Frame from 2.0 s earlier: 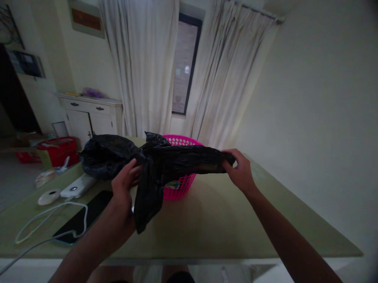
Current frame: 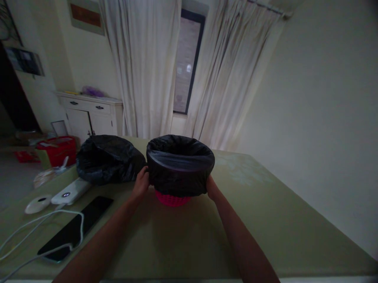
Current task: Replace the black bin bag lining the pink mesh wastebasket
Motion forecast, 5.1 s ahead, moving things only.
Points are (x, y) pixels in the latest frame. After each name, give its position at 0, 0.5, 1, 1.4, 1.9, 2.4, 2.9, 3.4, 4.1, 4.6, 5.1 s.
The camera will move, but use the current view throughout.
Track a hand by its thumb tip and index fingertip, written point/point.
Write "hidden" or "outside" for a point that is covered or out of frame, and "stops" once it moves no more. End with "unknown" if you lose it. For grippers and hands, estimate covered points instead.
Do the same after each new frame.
black bin bag with rubbish: (180, 165) (179, 174) (178, 181) (180, 183) stops
left hand: (152, 171)/(152, 168) (150, 177)/(147, 169) (153, 181)/(155, 178) (155, 183)/(157, 181) (155, 183)/(158, 180) (155, 183)/(158, 182) stops
right hand: (197, 170)/(193, 167) (199, 182)/(198, 182) unknown

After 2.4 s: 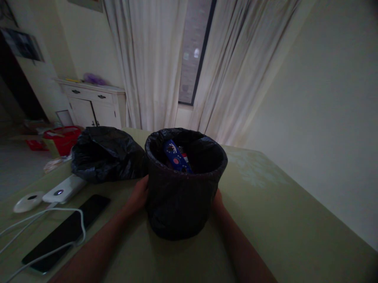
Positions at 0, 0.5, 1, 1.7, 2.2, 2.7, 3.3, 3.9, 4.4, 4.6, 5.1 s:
black bin bag with rubbish: (184, 183) (184, 183) (184, 184) (184, 184) (184, 184) (184, 185) (184, 185) (184, 185) (184, 185) (182, 183) (183, 171)
left hand: (157, 182)/(160, 181) (157, 182)/(160, 181) (157, 183)/(160, 182) (156, 183)/(159, 182) (157, 184)/(159, 184) (158, 183)/(159, 183) (157, 184)/(159, 184) (157, 184)/(159, 182) (157, 184)/(157, 180) (156, 178)/(155, 172) (152, 173)/(151, 165)
right hand: (202, 186)/(201, 186) (202, 186)/(200, 187) (202, 186)/(200, 187) (202, 186)/(200, 186) (202, 186)/(200, 186) (200, 187)/(199, 186) (200, 186)/(200, 186) (201, 186)/(200, 186) (201, 186)/(200, 185) (201, 184)/(200, 184) (217, 177)/(219, 167)

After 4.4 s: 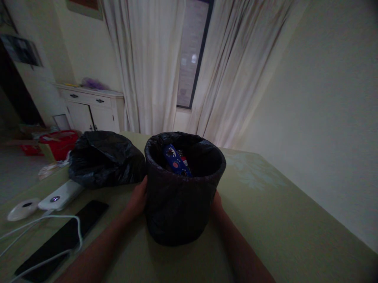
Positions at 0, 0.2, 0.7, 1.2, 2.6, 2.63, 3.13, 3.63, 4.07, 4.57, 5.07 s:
black bin bag with rubbish: (183, 189) (181, 187) (182, 174) (188, 163) (206, 146) (206, 144) (208, 150) (196, 144) (194, 158) (182, 160) (184, 160)
left hand: (156, 188)/(156, 184) (155, 182)/(154, 176) (151, 177)/(150, 169) (157, 186)/(149, 170) (191, 178)/(184, 188) (188, 176)/(183, 186) (168, 135)/(157, 133) (143, 85)/(138, 95) unknown
right hand: (200, 190)/(199, 189) (200, 187)/(199, 187) (215, 180)/(218, 170) (227, 171)/(220, 166) (263, 75)/(262, 70) (270, 75)/(269, 68) (291, 107)/(291, 99) unknown

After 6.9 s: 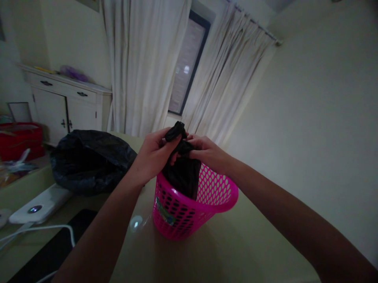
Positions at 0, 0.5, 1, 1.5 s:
left hand: (189, 135)/(186, 139) (185, 132)/(184, 139) (179, 128)/(180, 133) (156, 124)/(154, 135)
right hand: (181, 156)/(178, 158) (178, 160)/(178, 151) (190, 156)/(175, 137) (219, 178)/(204, 175)

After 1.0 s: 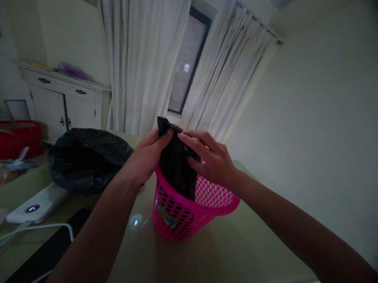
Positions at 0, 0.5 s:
left hand: (179, 128)/(180, 132) (155, 122)/(154, 134)
right hand: (190, 156)/(175, 137) (218, 178)/(204, 175)

